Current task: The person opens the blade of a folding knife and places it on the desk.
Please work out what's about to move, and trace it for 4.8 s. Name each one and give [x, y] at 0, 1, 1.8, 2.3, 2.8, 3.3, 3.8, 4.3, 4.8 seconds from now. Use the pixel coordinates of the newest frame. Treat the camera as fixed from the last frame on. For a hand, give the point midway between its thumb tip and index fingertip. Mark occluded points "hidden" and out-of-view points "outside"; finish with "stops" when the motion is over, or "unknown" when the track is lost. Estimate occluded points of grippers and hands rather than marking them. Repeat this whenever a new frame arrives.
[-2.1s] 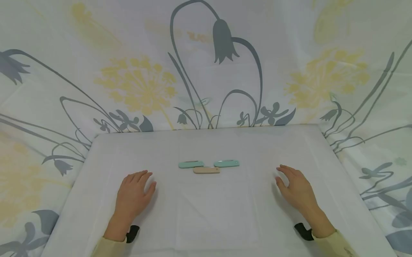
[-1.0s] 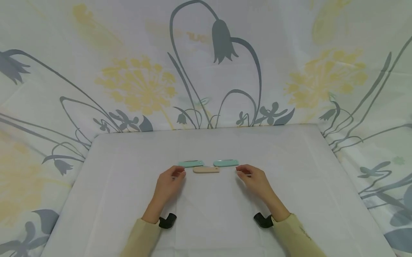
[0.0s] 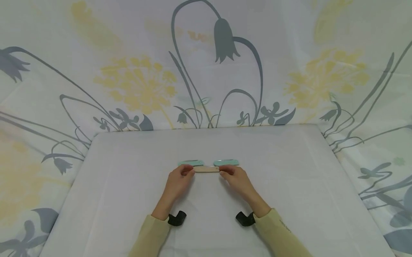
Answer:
peach folding knife: [207, 169] [210, 174] [212, 176] [213, 177] [209, 178] [209, 177] [211, 177] stops
left hand: [195, 169] [201, 173] [204, 173] [207, 175] stops
right hand: [221, 169] [223, 172] [224, 175] [220, 171] [213, 175] [214, 175] [216, 172] [219, 169] [217, 163]

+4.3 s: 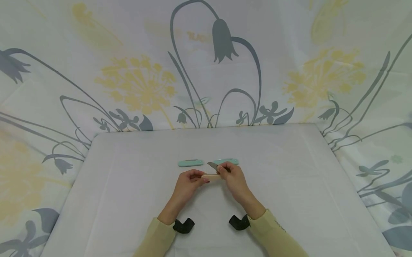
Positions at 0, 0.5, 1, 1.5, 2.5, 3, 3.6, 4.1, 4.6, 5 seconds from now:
left hand: [209, 176] [207, 175] [208, 177] [208, 178] [202, 175] [202, 175] [206, 182] [202, 179] [197, 175] [196, 178]
right hand: [219, 168] [216, 163] [212, 166] [213, 166] [230, 163] [235, 163] [238, 161] [237, 163] [237, 168] [238, 175]

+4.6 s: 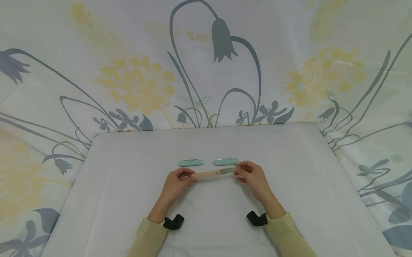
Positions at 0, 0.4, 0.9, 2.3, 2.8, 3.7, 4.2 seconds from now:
left hand: [197, 175] [196, 177] [197, 181] [206, 163] [213, 162] stops
right hand: [237, 167] [238, 175] [238, 178] [243, 164] [240, 161] [238, 163] [237, 166]

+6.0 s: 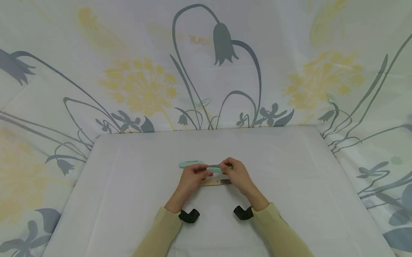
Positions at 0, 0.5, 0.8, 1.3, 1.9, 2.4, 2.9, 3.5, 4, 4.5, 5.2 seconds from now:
left hand: [213, 168] [213, 168] [213, 169] [212, 171] [212, 172] [211, 172] [206, 170] [205, 170] [204, 172] [206, 176] [202, 172]
right hand: [221, 165] [223, 163] [225, 163] [225, 163] [216, 160] [220, 158] [227, 157] [236, 159] stops

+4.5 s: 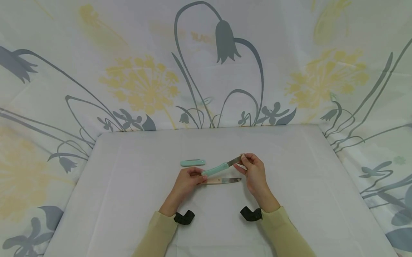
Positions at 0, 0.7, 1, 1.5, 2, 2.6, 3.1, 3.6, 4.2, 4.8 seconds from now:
mint green folding knife: [218, 168] [215, 168] [212, 170] [211, 172] stops
left hand: [207, 175] [204, 171] [200, 170] [198, 172] [199, 173] [198, 173] [197, 172] [185, 165] stops
right hand: [243, 156] [241, 158] [239, 163] [239, 168] [239, 171] [238, 172] [238, 169] [229, 164] [213, 161] [208, 162]

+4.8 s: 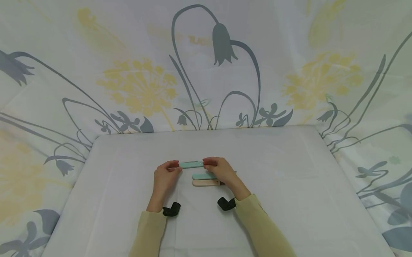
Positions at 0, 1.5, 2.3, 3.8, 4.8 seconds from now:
mint green folding knife: [191, 164] [198, 163] [208, 164] stops
left hand: [182, 164] [189, 162] [200, 164] [205, 164] [203, 161]
right hand: [206, 163] [211, 161] [222, 161] [212, 160] [212, 155]

